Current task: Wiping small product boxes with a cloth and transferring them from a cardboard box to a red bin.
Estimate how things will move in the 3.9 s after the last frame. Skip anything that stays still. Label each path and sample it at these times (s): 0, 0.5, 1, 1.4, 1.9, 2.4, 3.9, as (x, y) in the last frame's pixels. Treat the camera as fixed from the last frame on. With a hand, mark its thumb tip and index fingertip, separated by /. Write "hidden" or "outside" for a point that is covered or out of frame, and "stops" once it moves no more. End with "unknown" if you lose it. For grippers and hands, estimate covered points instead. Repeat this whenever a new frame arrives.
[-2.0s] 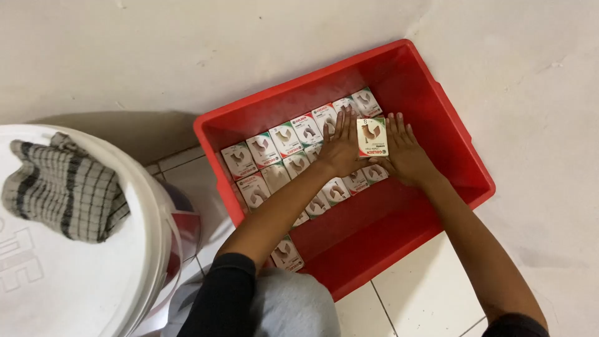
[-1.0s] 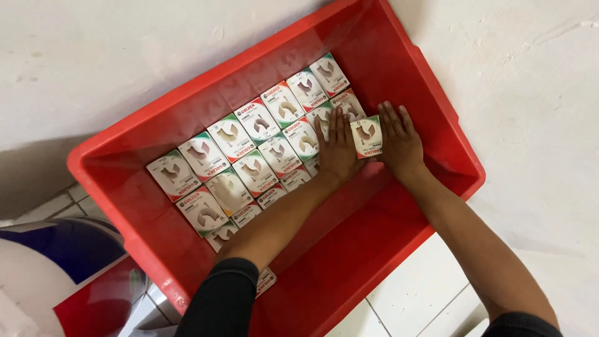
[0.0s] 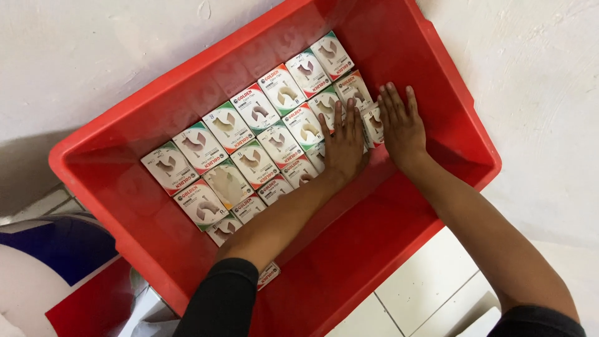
left hand: (369, 151)/(357, 109) (370, 150)/(360, 107) (371, 148)/(359, 103) (369, 151)/(359, 102) (270, 217)/(253, 131) unknown
right hand: (387, 127)/(379, 99) (385, 128)/(380, 98) (383, 126)/(375, 98) (375, 119)/(374, 89) (281, 201)/(312, 132) unknown

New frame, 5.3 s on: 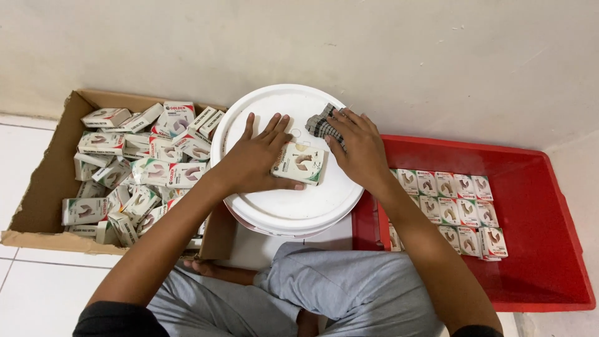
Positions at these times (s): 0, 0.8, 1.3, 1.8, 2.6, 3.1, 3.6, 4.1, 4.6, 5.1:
small white product box: (300, 163) (291, 167) (286, 165) (286, 167) (295, 150) (293, 163) stops
gray checkered cloth: (328, 126) (308, 162) (305, 161) (306, 162) (319, 160) (308, 145) (304, 149) stops
left hand: (304, 190)/(292, 138) (301, 189)/(295, 131) (301, 188)/(293, 132) (293, 188)/(290, 128) (295, 182)/(285, 129) (300, 192)/(291, 132) (303, 192)/(286, 128) stops
right hand: (328, 137)/(328, 118) (302, 180)/(291, 163) (300, 177)/(291, 160) (301, 181)/(291, 167) (307, 167)/(304, 153) (302, 159)/(296, 140) (295, 163)/(284, 143) (297, 161)/(288, 140) (292, 171)/(286, 140) (295, 165)/(288, 135)

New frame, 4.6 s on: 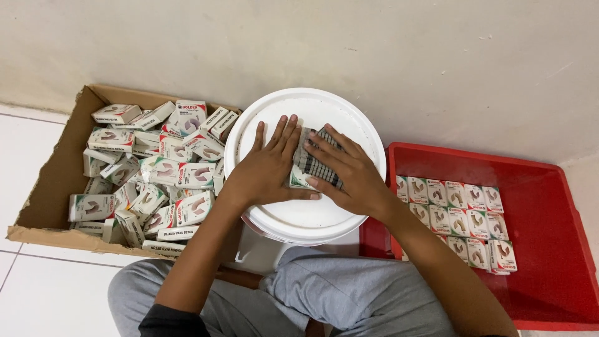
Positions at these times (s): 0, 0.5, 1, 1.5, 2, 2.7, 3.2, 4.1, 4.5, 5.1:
gray checkered cloth: (319, 157) (320, 155) (319, 156) (318, 159) (314, 173) (328, 155) (325, 164) (332, 156) (333, 151) (334, 152)
right hand: (309, 180)/(304, 148) (312, 174)/(306, 143) (311, 173)/(306, 143) (309, 176)/(306, 144) (304, 196)/(297, 163) (312, 176)/(309, 144) (310, 186)/(300, 157) (310, 182)/(303, 151) (315, 172)/(310, 142) (313, 175)/(307, 145)

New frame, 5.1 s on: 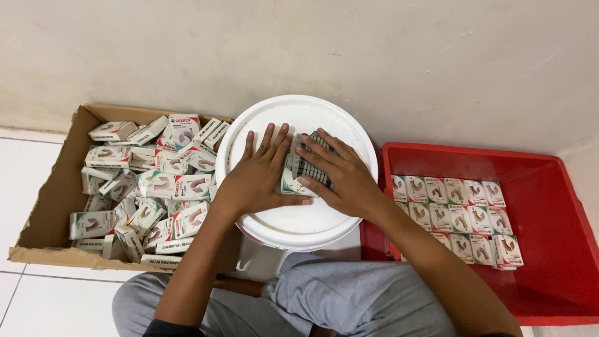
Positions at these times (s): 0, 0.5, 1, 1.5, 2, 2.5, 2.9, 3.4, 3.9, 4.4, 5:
small white product box: (298, 175) (300, 173) (298, 172) (296, 171) (295, 173) (296, 173) (300, 160) (301, 166) (301, 172) (296, 178) (296, 172)
gray checkered cloth: (311, 158) (319, 149) (327, 144) (343, 139) (343, 139) (343, 139) (343, 139) (343, 139) (343, 139) (343, 139) (330, 148)
left hand: (312, 206)/(292, 140) (313, 206)/(292, 141) (307, 211)/(288, 137) (297, 210)/(295, 143) (291, 201)/(284, 139) (289, 205)/(282, 141) (283, 202)/(290, 118) (281, 174)/(280, 130) (295, 172)/(282, 158) (292, 191)/(275, 168) (301, 210)/(290, 141)
right hand: (302, 181)/(295, 151) (314, 162)/(306, 140) (328, 152)/(323, 129) (303, 189)/(311, 137) (305, 196)/(311, 140) (309, 199)/(310, 145) (311, 184)/(317, 126) (319, 152)/(320, 147) (318, 169)/(312, 161) (306, 191)/(310, 177) (327, 167)/(327, 132)

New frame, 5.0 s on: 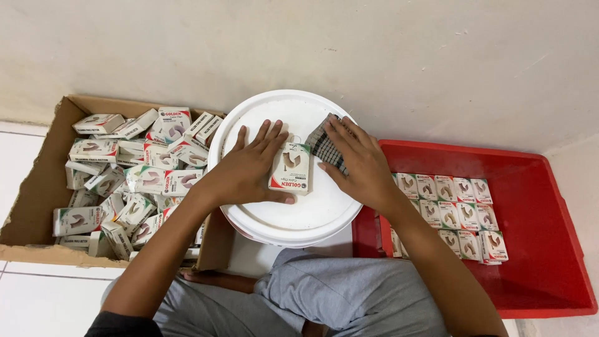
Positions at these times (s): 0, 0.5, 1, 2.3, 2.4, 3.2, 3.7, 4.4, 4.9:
gray checkered cloth: (328, 144) (299, 163) (305, 164) (303, 146) (306, 152) (297, 165) (297, 169) (303, 160) (296, 169)
left hand: (296, 206)/(285, 136) (296, 202)/(286, 137) (287, 196)/(285, 129) (304, 199)/(287, 129) (302, 199)/(286, 128) (298, 200)/(284, 131) (284, 193)/(284, 127) (300, 197)/(285, 128) (293, 198)/(282, 130)
right hand: (323, 164)/(323, 128) (292, 189)/(278, 169) (294, 195)/(282, 180) (297, 173)/(289, 146) (297, 176)/(287, 151) (294, 186)/(279, 167) (292, 191)/(278, 178) (292, 182)/(280, 160) (292, 191)/(278, 172)

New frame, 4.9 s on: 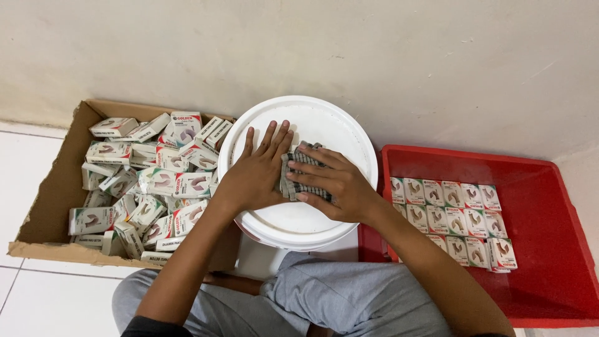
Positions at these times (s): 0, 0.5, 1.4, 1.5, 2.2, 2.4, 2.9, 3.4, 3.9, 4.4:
gray checkered cloth: (304, 174) (305, 176) (314, 154) (312, 167) (305, 173) (312, 159) (305, 174) (304, 170) (313, 162) (312, 156)
left hand: (300, 202)/(290, 135) (289, 194)/(293, 132) (311, 203)/(293, 136) (304, 200)/(293, 136) (300, 202)/(291, 133) (308, 203)/(293, 135) (296, 200)/(293, 133) (303, 200)/(293, 133) (309, 201)/(293, 135) (310, 202)/(293, 136)
right hand: (299, 194)/(286, 176) (301, 208)/(287, 185) (301, 182)/(300, 147) (300, 192)/(290, 165) (299, 197)/(287, 175) (303, 180)/(293, 154) (297, 201)/(286, 175) (303, 188)/(288, 172) (305, 181)/(293, 161) (307, 175)/(298, 152)

